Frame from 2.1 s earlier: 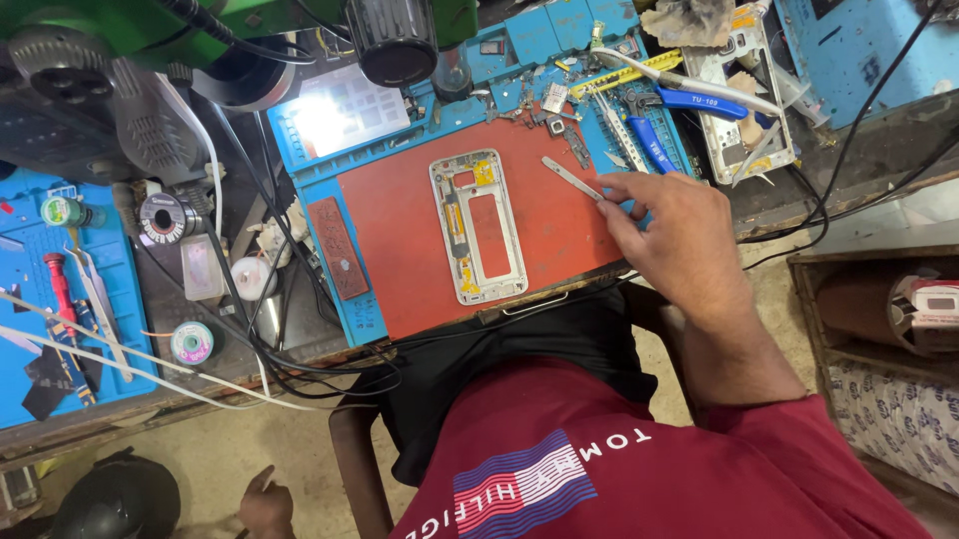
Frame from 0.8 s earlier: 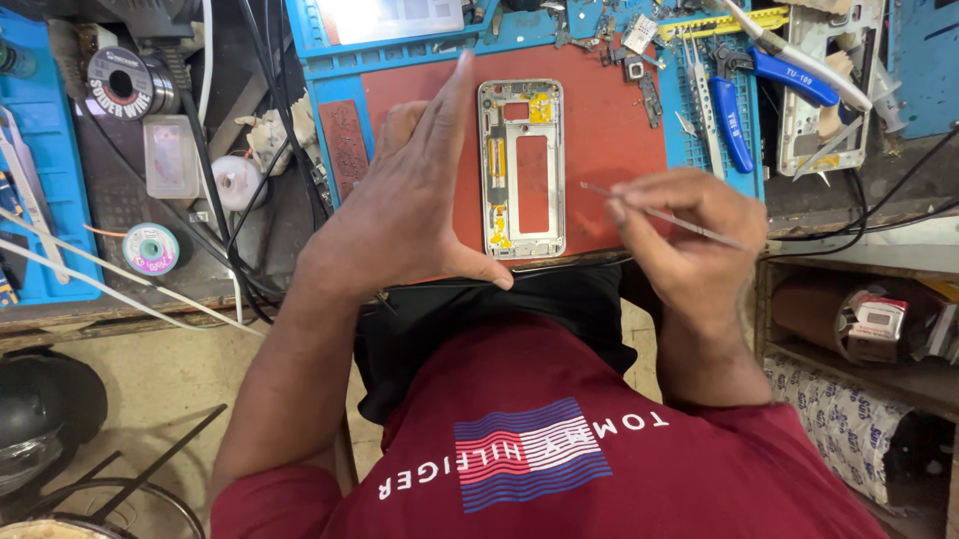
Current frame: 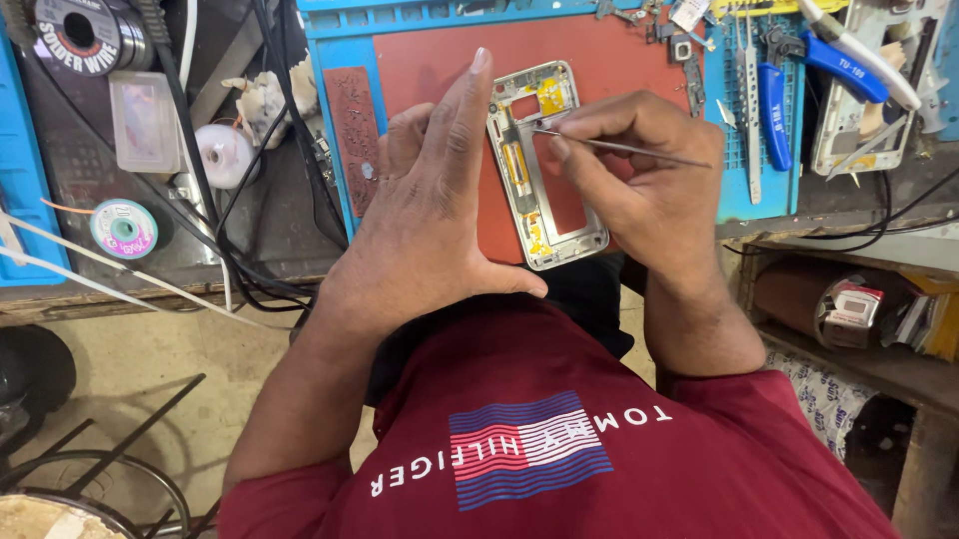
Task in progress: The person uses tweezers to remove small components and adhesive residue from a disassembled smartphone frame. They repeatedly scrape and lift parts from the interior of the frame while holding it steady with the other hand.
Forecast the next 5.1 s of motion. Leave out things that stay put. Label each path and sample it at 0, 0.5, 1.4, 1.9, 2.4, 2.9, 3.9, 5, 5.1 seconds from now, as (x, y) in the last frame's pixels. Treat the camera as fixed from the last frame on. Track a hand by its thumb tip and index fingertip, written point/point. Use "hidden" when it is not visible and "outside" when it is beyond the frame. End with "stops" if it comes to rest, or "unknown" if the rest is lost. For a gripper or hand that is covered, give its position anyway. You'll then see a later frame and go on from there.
metal tweezers: (620, 148) (596, 134) (599, 138) (599, 143) (656, 119) (642, 250) (671, 207) (686, 188) (724, 194)
left hand: (538, 302)/(476, 66) (550, 289)/(484, 67) (550, 287)/(484, 67) (550, 286)/(481, 63) (537, 283)/(484, 66) (554, 236)/(490, 69) (519, 229)/(514, 71) (371, 216)/(358, 116) (374, 207)/(372, 123)
right hand: (563, 144)/(575, 133) (542, 129)/(550, 110) (546, 129)/(558, 125) (547, 130)/(557, 130) (608, 109)/(620, 99) (600, 242)/(598, 226) (650, 194)/(644, 163) (645, 182)/(674, 165) (645, 194)/(706, 151)

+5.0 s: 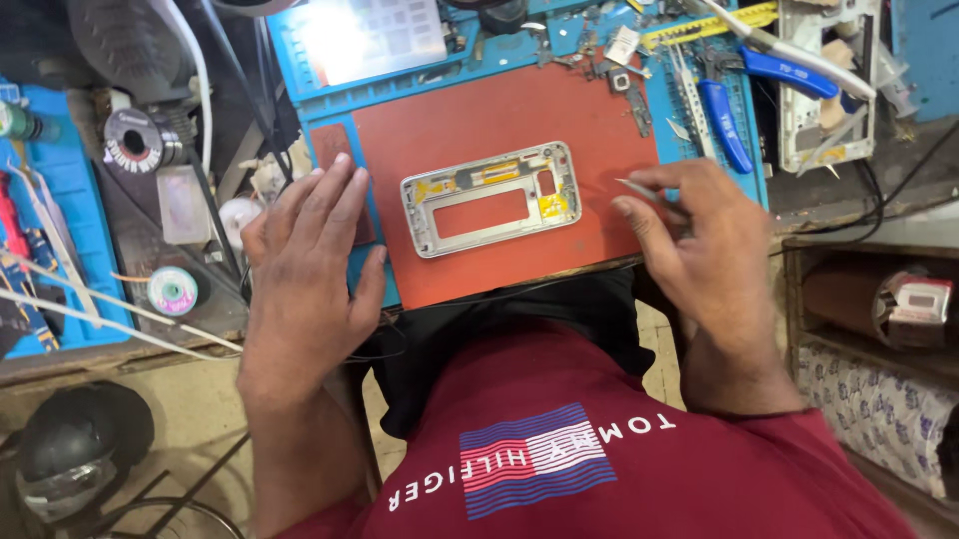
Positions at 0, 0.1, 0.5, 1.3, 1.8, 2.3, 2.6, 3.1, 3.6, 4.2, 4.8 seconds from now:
metal tweezers: (659, 201) (701, 201) (674, 225) (602, 208) (563, 173) (560, 171) (558, 168) (561, 166) (560, 168) (566, 164) (603, 167)
left hand: (376, 259)/(355, 177) (377, 251)/(367, 181) (369, 239)/(358, 184) (524, 247)/(483, 128) (530, 248)/(476, 124) stops
right hand: (619, 200)/(645, 181) (624, 211)/(675, 165) (590, 263)/(642, 166) (611, 209)/(595, 193) (587, 184)/(576, 172) (597, 184)/(576, 168) (601, 181)/(576, 166) (609, 177)/(567, 165) (610, 180)/(566, 162) (604, 173)/(564, 160) (614, 180)/(567, 165)

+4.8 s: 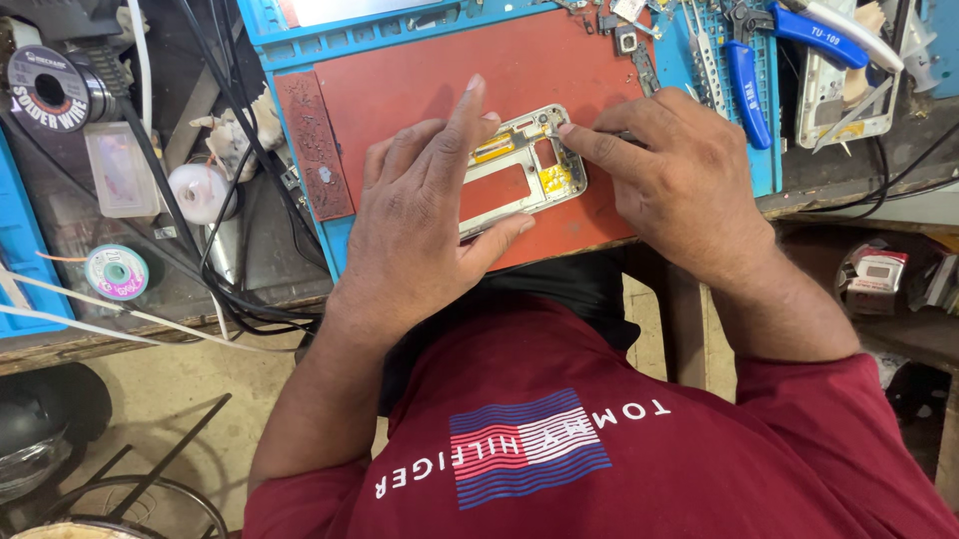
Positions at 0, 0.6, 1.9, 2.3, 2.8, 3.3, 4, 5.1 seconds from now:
silver smartphone frame: (499, 174) (500, 174) (494, 178) (495, 173) (498, 172) (510, 188) (523, 189) (526, 192)
metal tweezers: (617, 138) (618, 136) (628, 117) stops
metal scalpel: (710, 70) (710, 70) (760, 42) (552, 134) (535, 132) (540, 131) (559, 129) (607, 143)
left hand: (529, 225)/(471, 80) (528, 225)/(472, 80) (519, 220)/(457, 95) (525, 220)/(461, 97) (530, 221)/(463, 96) (535, 247)/(473, 118) (510, 181)/(450, 30) (517, 188)/(466, 43)
right hand: (619, 151)/(569, 133) (611, 151)/(566, 131) (749, 51)/(763, 53) (564, 151)/(558, 126) (555, 153)/(544, 125) (584, 177)/(547, 130) (589, 148)/(565, 126) (620, 171)/(573, 139)

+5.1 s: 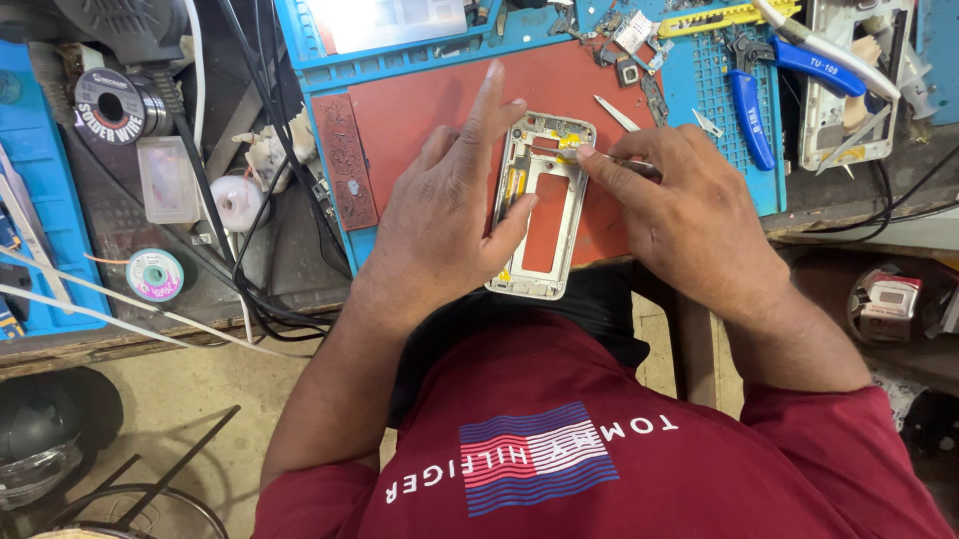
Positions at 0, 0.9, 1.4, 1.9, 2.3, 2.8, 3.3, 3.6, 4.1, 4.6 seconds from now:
metal scalpel: (617, 162) (614, 178) (612, 182) (609, 187) (602, 186) (598, 190) (601, 190) (589, 185) stops
right hand: (630, 190)/(585, 158) (631, 208)/(590, 176) (629, 210)/(586, 176) (614, 205)/(586, 185) (625, 215)/(589, 187) (619, 216)/(589, 186) (621, 218)/(586, 190) (619, 209)/(586, 181) stops

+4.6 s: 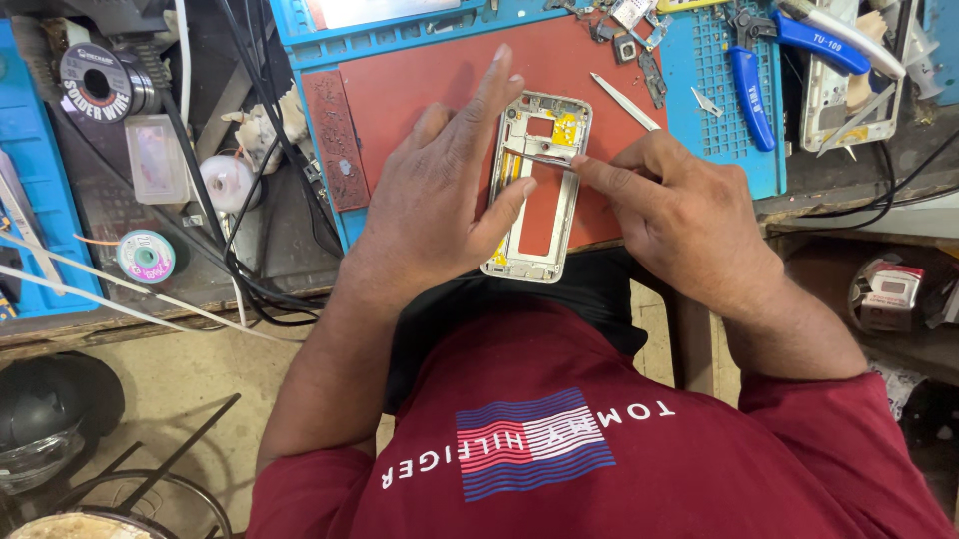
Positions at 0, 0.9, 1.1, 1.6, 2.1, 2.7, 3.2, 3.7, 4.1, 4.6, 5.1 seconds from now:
metal scalpel: (584, 168) (582, 167) (581, 167) (584, 175) (581, 177) (583, 178) (586, 179) (584, 178) (587, 181) (585, 187) (583, 188)
left hand: (531, 191)/(494, 48) (501, 296)/(509, 80) (502, 298)/(511, 84) (501, 303)/(515, 85) (496, 304)/(511, 81) (500, 302)/(513, 84) stops
right hand: (618, 190)/(581, 169) (611, 185)/(578, 164) (615, 191)/(586, 166) (611, 189)/(581, 168) (607, 194)/(580, 173) (605, 189)/(586, 171) (621, 196)/(579, 174) (621, 188)/(579, 166) (622, 198)/(573, 182) stops

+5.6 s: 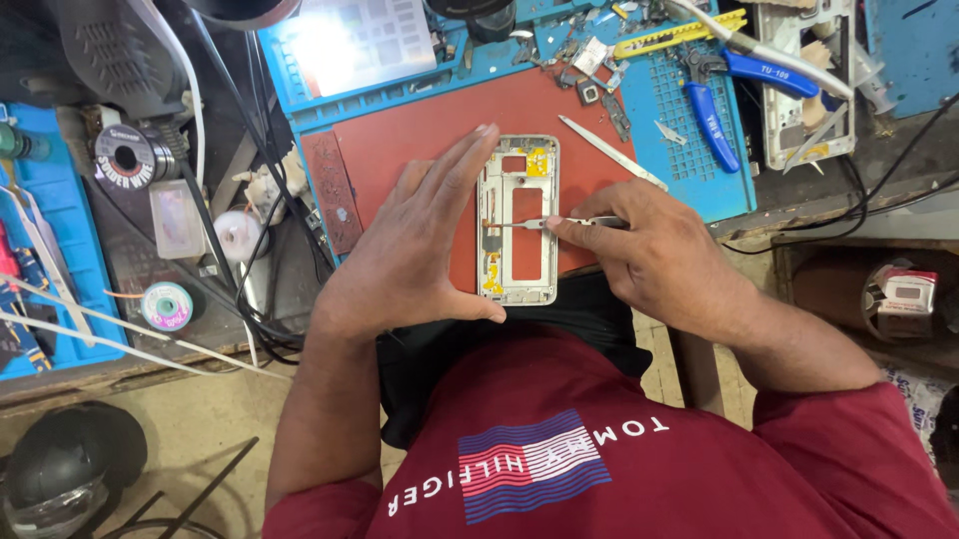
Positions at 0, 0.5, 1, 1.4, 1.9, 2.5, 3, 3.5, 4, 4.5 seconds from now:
metal scalpel: (566, 223) (561, 225) (567, 229) (566, 232) (564, 235) (567, 236) (570, 237) (569, 240) (569, 245) (574, 238)
left hand: (497, 325)/(485, 134) (497, 328)/(487, 134) (500, 329)/(490, 131) (499, 326)/(489, 133) (497, 325)/(484, 131) (502, 323)/(489, 131) (502, 321)/(489, 130) (504, 326)/(491, 131) (502, 327)/(487, 131) (527, 318)/(478, 127)
right hand: (597, 243)/(553, 225) (605, 243)/(559, 220) (586, 243)/(558, 219) (609, 256)/(554, 227) (599, 251)/(554, 217) (611, 254)/(561, 232) (605, 257)/(560, 239) (603, 252)/(558, 229) (592, 260)/(561, 237) (599, 252)/(576, 237)

